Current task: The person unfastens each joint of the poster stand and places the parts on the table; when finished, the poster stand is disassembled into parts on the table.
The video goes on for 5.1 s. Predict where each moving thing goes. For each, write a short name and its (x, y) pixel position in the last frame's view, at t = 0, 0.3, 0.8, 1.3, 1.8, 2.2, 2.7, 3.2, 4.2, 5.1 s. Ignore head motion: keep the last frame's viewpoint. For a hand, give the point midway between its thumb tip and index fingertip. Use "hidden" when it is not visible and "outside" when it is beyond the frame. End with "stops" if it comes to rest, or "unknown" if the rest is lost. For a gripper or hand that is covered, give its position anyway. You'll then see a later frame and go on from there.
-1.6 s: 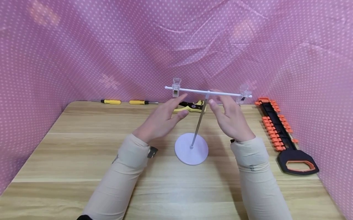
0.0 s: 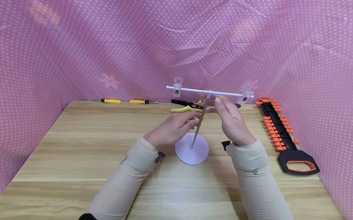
white crossbar with clear clips: (210, 93) (210, 93) (209, 94) (210, 96) (211, 100) stops
left hand: (198, 120) (200, 123) (201, 126) (200, 129) (201, 132) stops
right hand: (206, 97) (205, 97) (205, 98) (201, 101) (201, 104) (201, 106) (201, 109) (199, 108) stops

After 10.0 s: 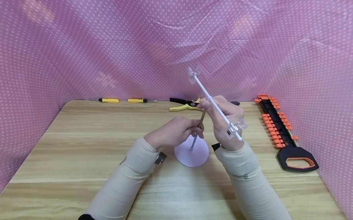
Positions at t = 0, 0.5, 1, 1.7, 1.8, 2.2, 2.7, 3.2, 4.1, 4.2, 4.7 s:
thin metal pole: (200, 125) (200, 125) (200, 124) (200, 124) (200, 124) (200, 125) (200, 124) (200, 124) (198, 123) (198, 123) (193, 122)
right hand: (197, 103) (198, 102) (197, 102) (198, 102) (198, 102) (199, 102) (199, 102) (200, 101) (203, 99) stops

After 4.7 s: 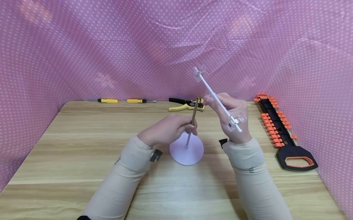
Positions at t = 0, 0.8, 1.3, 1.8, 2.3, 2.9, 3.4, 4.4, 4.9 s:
white crossbar with clear clips: (215, 95) (216, 100) (206, 112) (205, 121) (203, 126) (203, 128) (203, 129) (203, 131) (203, 132)
right hand: (204, 98) (208, 102) (201, 115) (200, 121) (201, 126) (200, 130) (201, 130) (201, 132) (201, 133)

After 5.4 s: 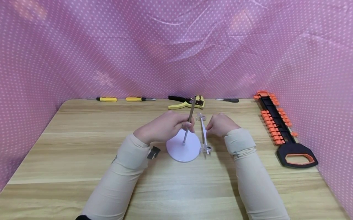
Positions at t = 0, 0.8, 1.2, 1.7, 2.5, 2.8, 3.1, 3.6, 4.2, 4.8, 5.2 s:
left hand: (189, 127) (189, 126) (188, 126) (189, 127) (189, 127) (189, 126) (189, 126) (184, 136) (182, 142) (180, 144) (180, 145)
right hand: (202, 133) (204, 133) (206, 134) (206, 134) (193, 103) (189, 109) (188, 108) (188, 108) (187, 109) (186, 110) (184, 109)

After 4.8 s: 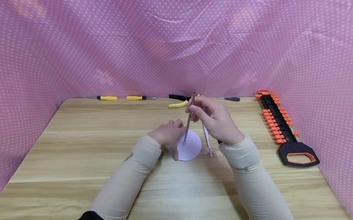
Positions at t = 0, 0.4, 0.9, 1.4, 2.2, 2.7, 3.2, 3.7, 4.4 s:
right hand: (187, 108) (185, 108) (186, 105) (183, 109) (186, 115) (190, 113) (186, 112) (185, 118) (185, 115)

